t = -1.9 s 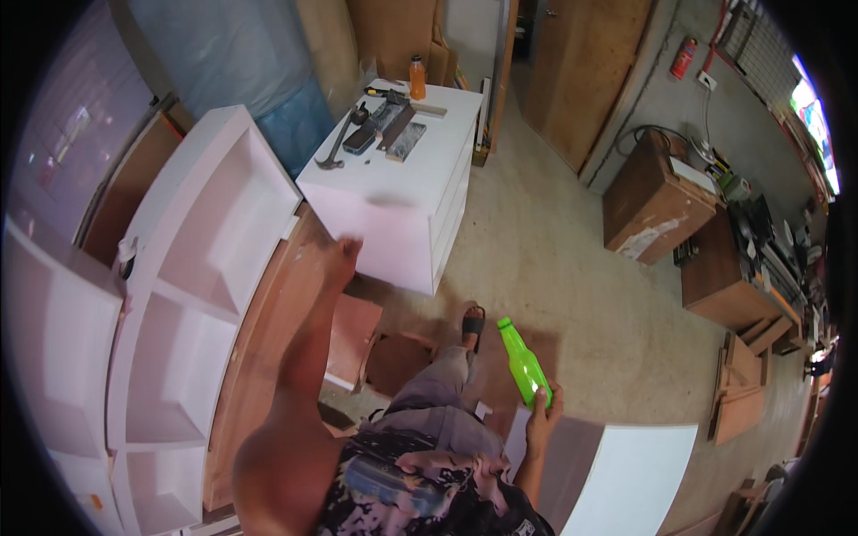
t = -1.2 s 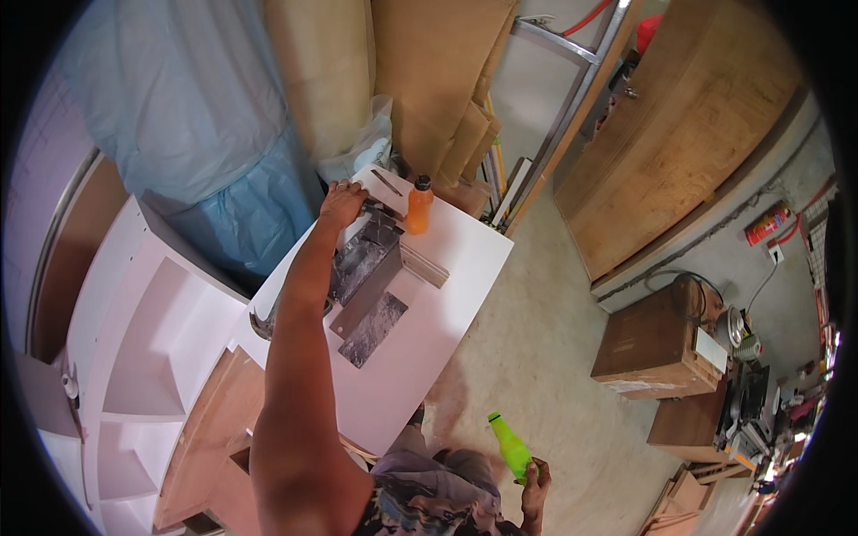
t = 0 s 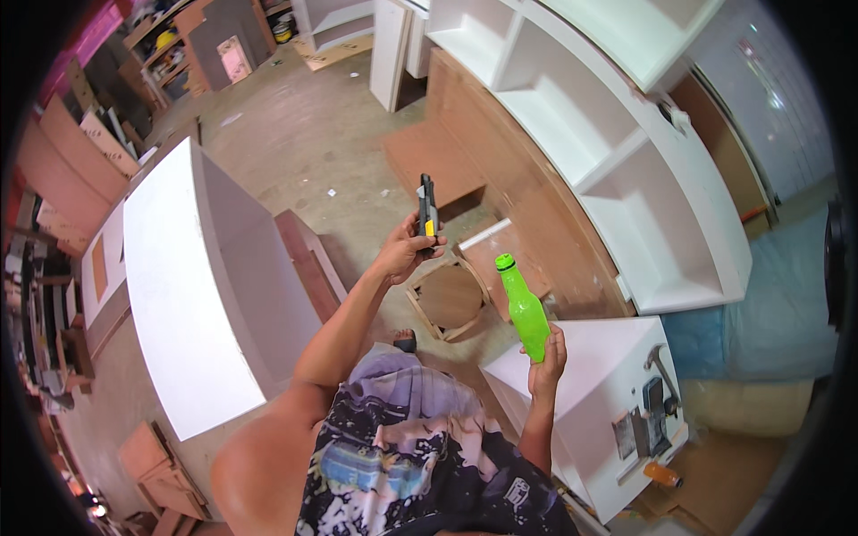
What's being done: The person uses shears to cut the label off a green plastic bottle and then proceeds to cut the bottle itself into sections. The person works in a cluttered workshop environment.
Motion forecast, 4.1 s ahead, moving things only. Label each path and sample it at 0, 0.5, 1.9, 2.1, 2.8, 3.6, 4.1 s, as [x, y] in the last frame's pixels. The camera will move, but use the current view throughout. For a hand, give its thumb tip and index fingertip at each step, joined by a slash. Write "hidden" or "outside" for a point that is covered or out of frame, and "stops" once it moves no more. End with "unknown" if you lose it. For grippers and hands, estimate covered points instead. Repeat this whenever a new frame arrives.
green plastic bottle: [524, 310] [407, 161] [306, 6] outside outside outside outside
black and yellow utility knife: [428, 216] [311, 142] [270, 7] outside outside outside outside
left hand: [434, 238]/[430, 210] [332, 172]/[330, 156] [274, 19]/[275, 18] [278, 11]/[281, 13] outside outside outside
right hand: [554, 335]/[543, 324] [439, 163]/[428, 167] [307, 10]/[302, 15] outside outside outside outside

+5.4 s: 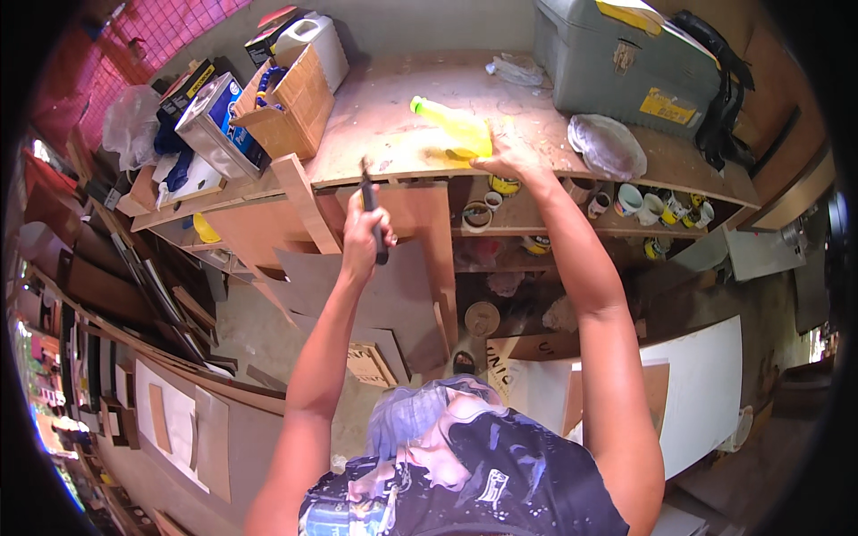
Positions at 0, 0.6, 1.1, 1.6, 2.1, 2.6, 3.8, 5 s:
green plastic bottle: [454, 129] [440, 136] [444, 135] [442, 137] [436, 140] [449, 134] [438, 145] [440, 144]
black and yellow utility knife: [373, 214] [441, 163] [448, 162] [449, 163] [448, 173] [453, 171] [448, 182] [451, 183]
left hand: [376, 202]/[382, 197] [452, 156]/[441, 144] [455, 160]/[446, 146] [455, 166]/[444, 154] [457, 171]/[447, 170] [455, 173]/[447, 170] [462, 180]/[448, 172] [462, 183]/[449, 175]
right hand: [478, 158]/[488, 132] [476, 169]/[479, 128] [484, 168]/[482, 130] [480, 169]/[475, 130] [478, 170]/[475, 130] [478, 171]/[485, 133] [478, 172]/[475, 132] [469, 173]/[478, 133]

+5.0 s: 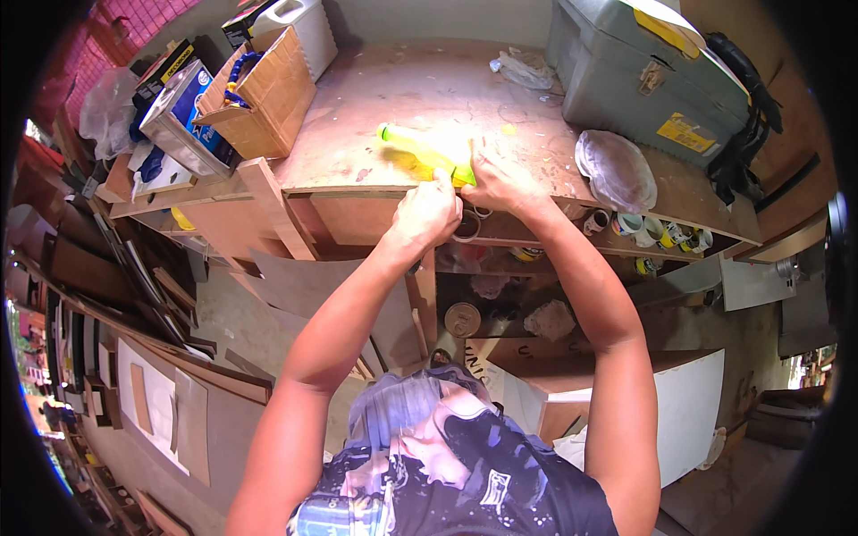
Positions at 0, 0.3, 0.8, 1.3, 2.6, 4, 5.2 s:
green plastic bottle: [429, 150] [427, 149] [420, 158] [426, 154] [521, 532] [559, 524] [484, 484]
black and yellow utility knife: [437, 198] [435, 199] [436, 203] [440, 202] [419, 151] stops
black-handled shears: hidden hidden hidden hidden [560, 522] outside [436, 514]
left hand: [450, 198]/[436, 186] [448, 198]/[435, 189] [450, 201]/[437, 197] [453, 197]/[438, 187] [491, 459]/[498, 454] outside/[485, 533] [411, 519]/[433, 508]
right hand: [459, 188]/[473, 140] [457, 185]/[472, 143] [466, 190]/[474, 148] [473, 188]/[484, 162] [471, 535]/[502, 530] outside/[551, 531] [516, 507]/[495, 503]

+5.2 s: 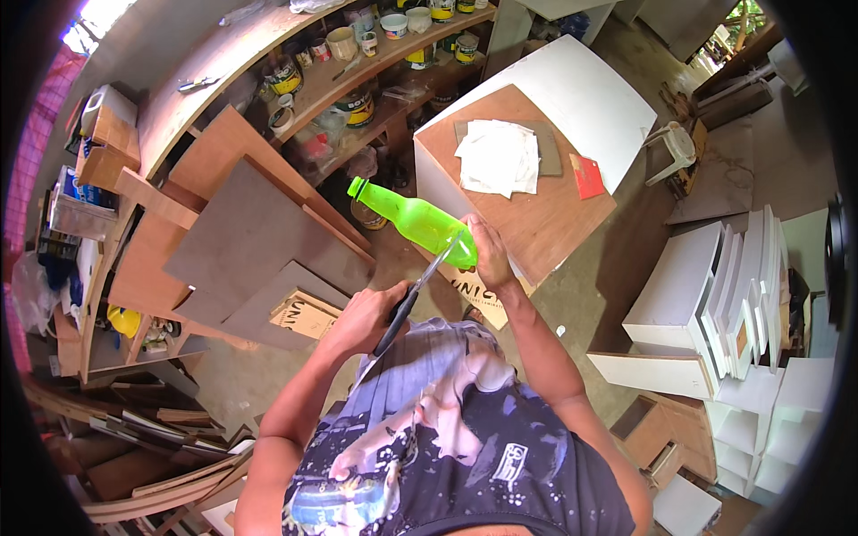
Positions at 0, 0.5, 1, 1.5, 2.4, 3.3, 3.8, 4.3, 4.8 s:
green plastic bottle: [417, 221] [419, 221] [418, 225] [420, 221] [405, 152] [412, 183] [401, 198] [405, 202] [407, 203]
black-handled shears: [413, 292] [420, 292] [421, 293] [421, 300] hidden [424, 265] [423, 263] [427, 271] [428, 269]
left hand: [401, 323]/[411, 295] [410, 319]/[410, 307] [417, 323]/[410, 313] [416, 328]/[413, 318] [388, 293]/[388, 286] [423, 294]/[419, 269] [426, 294]/[421, 277] [428, 301]/[422, 292] [428, 301]/[423, 288]
right hand: [473, 216]/[457, 236] [478, 213]/[465, 227] [466, 224]/[466, 224] [461, 231]/[469, 215] [154, 300]/[137, 276] [459, 201]/[454, 191] [457, 185]/[447, 191] [461, 192]/[453, 191] [462, 200]/[453, 196]

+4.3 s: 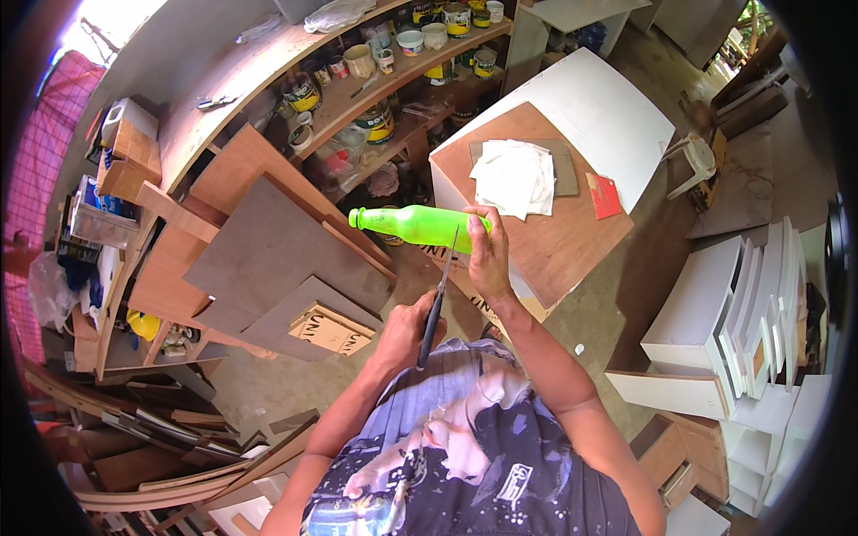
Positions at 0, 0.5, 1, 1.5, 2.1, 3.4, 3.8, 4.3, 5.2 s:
green plastic bottle: [418, 225] [420, 227] [425, 226] [421, 229] [418, 230] [415, 234] [420, 248] [419, 240] [348, 324]
black-handled shears: [440, 293] [441, 291] [445, 296] [439, 296] [432, 297] [429, 302] [428, 301] [406, 292] [427, 296]
left hand: [440, 322]/[435, 313] [440, 323]/[436, 309] [442, 326]/[435, 319] [434, 326]/[431, 313] [434, 330]/[427, 321] [437, 331]/[432, 317] [435, 331]/[423, 323] [429, 315]/[420, 303] [415, 324]/[412, 279]
right hand: [474, 217]/[467, 214] [474, 224]/[467, 219] [479, 229]/[473, 220] [469, 243]/[471, 223] [457, 255]/[465, 227] [450, 259]/[458, 228] [449, 270]/[456, 238] [488, 235]/[471, 225] [494, 230]/[459, 244]

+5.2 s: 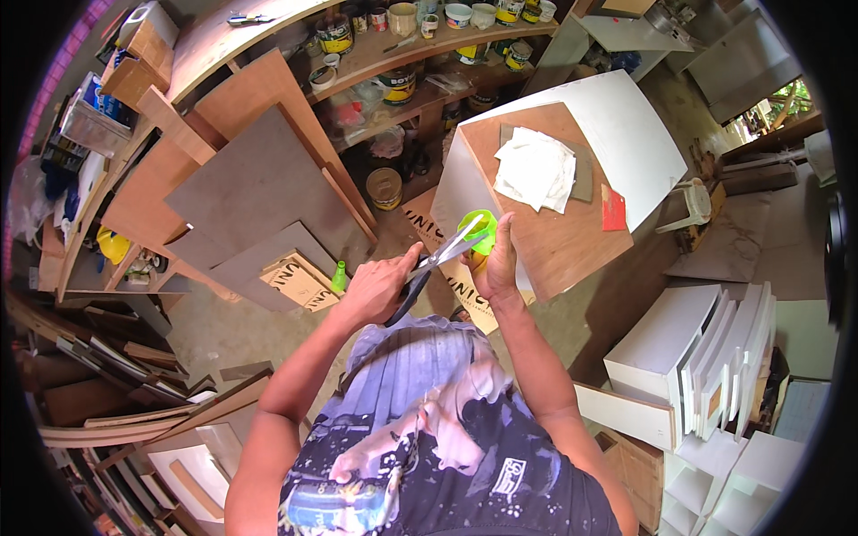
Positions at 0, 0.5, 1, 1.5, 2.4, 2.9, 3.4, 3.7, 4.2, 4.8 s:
black-handled shears: [429, 264] [428, 264] [421, 270] [419, 273] [423, 269] [411, 266] [419, 260] stops
green plastic bottle base: [479, 232] [468, 241] [464, 236] [470, 233] [461, 236] [470, 224] [462, 229] stops
left hand: [411, 291]/[417, 244] [402, 278]/[415, 238] [404, 289]/[408, 259] [404, 299]/[409, 271] [404, 292]/[412, 257] [405, 297]/[406, 256] [400, 291]/[402, 235] [400, 281]/[405, 232] [397, 288]/[406, 253] [405, 284]/[403, 241]
right hand: [513, 214]/[473, 219] [508, 217]/[461, 232] [505, 216]/[460, 232] [498, 221]/[475, 224] [492, 223]/[468, 226] [486, 222]/[479, 207] [489, 221]/[467, 211] [484, 224]/[459, 216] [480, 225]/[464, 216] [461, 234]/[465, 210]

